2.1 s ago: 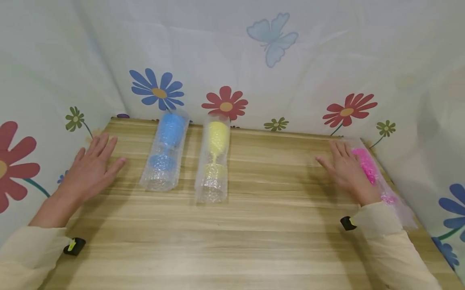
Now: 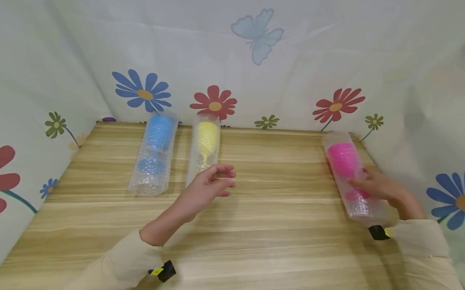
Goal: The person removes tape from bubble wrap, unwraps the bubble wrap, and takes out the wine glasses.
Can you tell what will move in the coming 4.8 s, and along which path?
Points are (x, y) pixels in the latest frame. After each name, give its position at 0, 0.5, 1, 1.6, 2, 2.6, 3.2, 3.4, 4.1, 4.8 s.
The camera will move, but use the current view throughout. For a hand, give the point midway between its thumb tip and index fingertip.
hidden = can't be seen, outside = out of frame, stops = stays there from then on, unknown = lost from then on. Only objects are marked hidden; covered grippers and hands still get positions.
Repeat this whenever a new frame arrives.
pink plastic wine glass: (347, 168) (330, 169) (307, 169) (283, 171) (275, 171) (269, 172) (266, 171) (266, 171) (269, 172) (272, 173)
clear bubble wrap sheet: (352, 180) (333, 181) (308, 181) (281, 183) (274, 184) (269, 185) stops
left hand: (229, 173) (247, 181) (254, 182) (263, 186) (265, 189) (262, 189) (256, 184) (259, 185) (259, 185) (260, 179)
right hand: (349, 173) (324, 177) (299, 178) (278, 177) (269, 178) (267, 177) (266, 192) (262, 193) (264, 192) (265, 188)

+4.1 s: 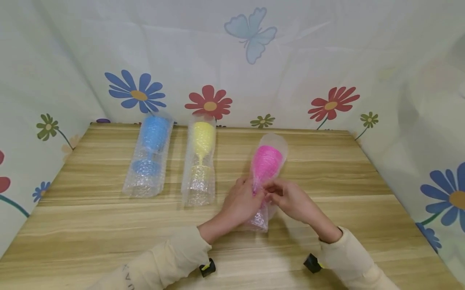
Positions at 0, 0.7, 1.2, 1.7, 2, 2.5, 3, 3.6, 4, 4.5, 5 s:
clear bubble wrap sheet: (262, 183) (264, 184) (264, 184) (263, 184) (263, 185) (263, 184) (264, 185) (263, 185) (265, 186) (264, 194) (266, 197)
left hand: (255, 185) (256, 178) (253, 182) (250, 181) (252, 183) (245, 175) (254, 174) (251, 170) (251, 169) (253, 166) (257, 163)
right hand: (259, 192) (261, 188) (259, 187) (263, 185) (262, 186) (274, 189) (274, 186) (277, 180) (271, 172) stops

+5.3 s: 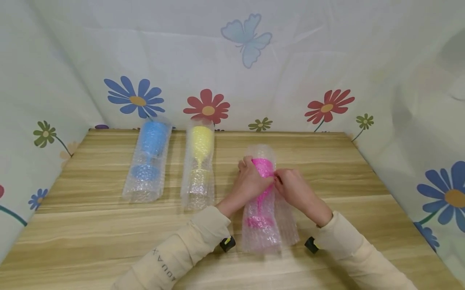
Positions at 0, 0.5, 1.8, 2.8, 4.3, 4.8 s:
right hand: (270, 180) (270, 178) (263, 171) (268, 164) (290, 163) (277, 197)

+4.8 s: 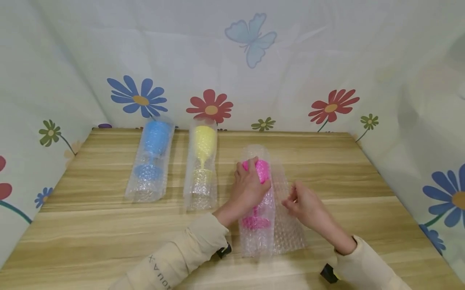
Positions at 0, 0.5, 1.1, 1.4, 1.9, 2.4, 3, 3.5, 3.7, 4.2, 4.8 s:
pink plastic wine glass: (259, 180) (260, 180) (254, 180) (256, 180) (255, 180) (257, 179) (258, 178) (258, 177) (258, 177) (260, 175) (265, 173)
clear bubble wrap sheet: (270, 204) (270, 203) (275, 205) (279, 206) (280, 206) (286, 204) (287, 204) (289, 204) (289, 202) (292, 201) (299, 197)
left hand: (257, 169) (259, 169) (264, 181) (262, 179) (260, 179) (257, 180) (259, 175) (260, 175) (260, 174) (262, 172) (267, 169)
right hand: (280, 198) (270, 194) (277, 193) (285, 196) (287, 194) (296, 194) (299, 196) (300, 195) (300, 194) (303, 192) (308, 188)

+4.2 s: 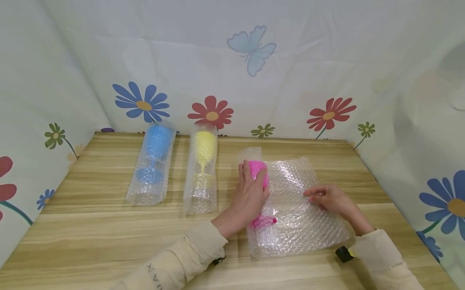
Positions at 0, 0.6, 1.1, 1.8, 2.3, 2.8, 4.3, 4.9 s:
clear bubble wrap sheet: (291, 205) (298, 201) (299, 200) (296, 201) (291, 202) stops
left hand: (261, 176) (266, 174) (267, 173) (265, 175) (265, 182) (257, 183) (254, 180) (251, 183)
right hand: (301, 197) (306, 193) (308, 193) (308, 193) (309, 195) (309, 195) (322, 193) (323, 192)

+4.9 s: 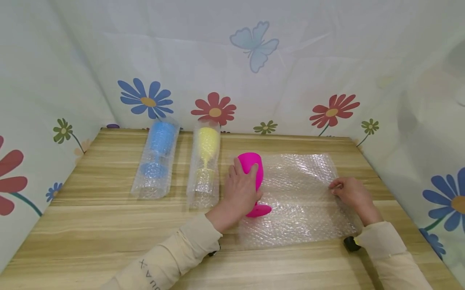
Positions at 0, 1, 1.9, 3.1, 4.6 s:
pink plastic wine glass: (252, 174) (247, 174) (256, 177) (241, 162) (146, 129)
clear bubble wrap sheet: (292, 199) (292, 197) (294, 197) (298, 196) (302, 189)
left hand: (253, 179) (244, 176) (242, 177) (234, 157) (144, 126)

